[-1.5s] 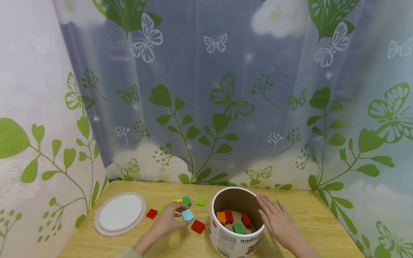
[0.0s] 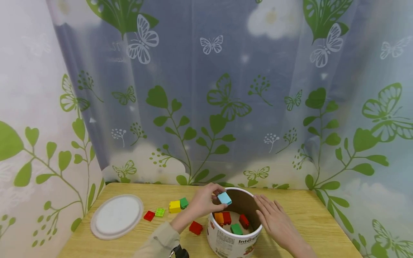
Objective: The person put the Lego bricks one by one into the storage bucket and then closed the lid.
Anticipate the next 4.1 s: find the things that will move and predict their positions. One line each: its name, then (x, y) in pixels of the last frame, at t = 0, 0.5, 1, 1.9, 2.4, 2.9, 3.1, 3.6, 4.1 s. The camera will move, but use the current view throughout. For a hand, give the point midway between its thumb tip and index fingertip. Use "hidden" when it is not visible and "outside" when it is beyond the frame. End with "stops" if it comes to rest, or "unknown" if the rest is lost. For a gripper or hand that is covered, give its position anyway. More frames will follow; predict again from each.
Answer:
light blue Lego brick: (225, 199) (233, 205) (232, 209) hidden hidden hidden hidden hidden hidden
left hand: (225, 196) (233, 202) (234, 206) (232, 197) (217, 192) (202, 202) (201, 211) (200, 224) (199, 223)

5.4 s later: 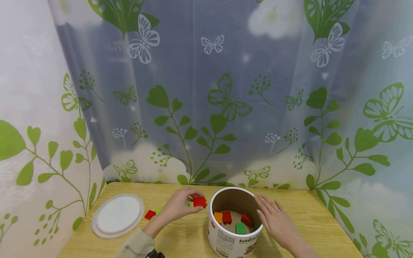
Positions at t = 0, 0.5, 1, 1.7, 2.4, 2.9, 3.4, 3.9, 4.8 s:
red Lego brick: (200, 202) (214, 199) (227, 200) (234, 206) (241, 233) hidden hidden hidden hidden
left hand: (204, 199) (217, 196) (231, 197) (236, 202) (238, 202) (233, 194) (216, 187) (196, 188) (159, 203)

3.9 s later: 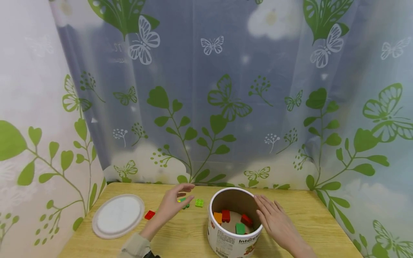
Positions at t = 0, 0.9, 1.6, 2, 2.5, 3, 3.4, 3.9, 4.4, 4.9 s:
flat red Lego brick: (150, 215) (150, 215) (151, 214) (152, 217) (155, 210) (166, 200) (179, 194) (201, 191) (222, 194) (233, 206)
left hand: (195, 188) (159, 203) (156, 210) (158, 213) (160, 206) (171, 197) (182, 192) (204, 188) (224, 192) (234, 203)

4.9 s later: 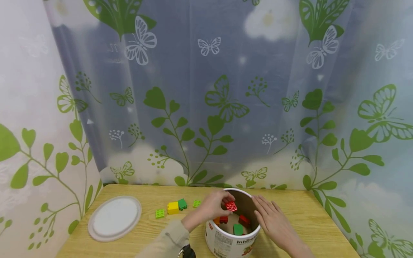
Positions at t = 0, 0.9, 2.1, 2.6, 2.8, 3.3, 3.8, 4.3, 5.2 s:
flat red Lego brick: (231, 206) (224, 228) stops
flat lime green Lego brick: (160, 213) (160, 213) (160, 213) (160, 213) (160, 213) (160, 213) (160, 212) (165, 205) (187, 199)
left hand: (232, 203) (233, 202) (194, 185) (171, 195) (167, 201) (165, 208) (165, 209) (170, 202) (191, 197)

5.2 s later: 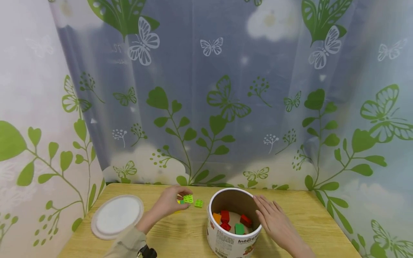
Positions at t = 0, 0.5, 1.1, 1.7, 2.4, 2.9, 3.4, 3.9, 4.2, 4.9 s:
flat lime green Lego brick: (188, 199) (215, 197) (233, 203) (235, 205) (227, 213) stops
left hand: (192, 196) (218, 194) (235, 200) (237, 202) (232, 189) (216, 184) (191, 187) (179, 199) stops

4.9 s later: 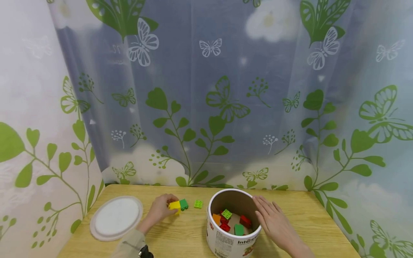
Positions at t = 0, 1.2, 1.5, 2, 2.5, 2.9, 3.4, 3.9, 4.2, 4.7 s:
yellow Lego brick: (175, 206) (196, 197) (207, 195) (225, 198) (233, 202) (234, 207) (235, 229) stops
left hand: (180, 202) (201, 193) (211, 192) (227, 194) (235, 199) (236, 204) (237, 199) (228, 188) (216, 184) (197, 187)

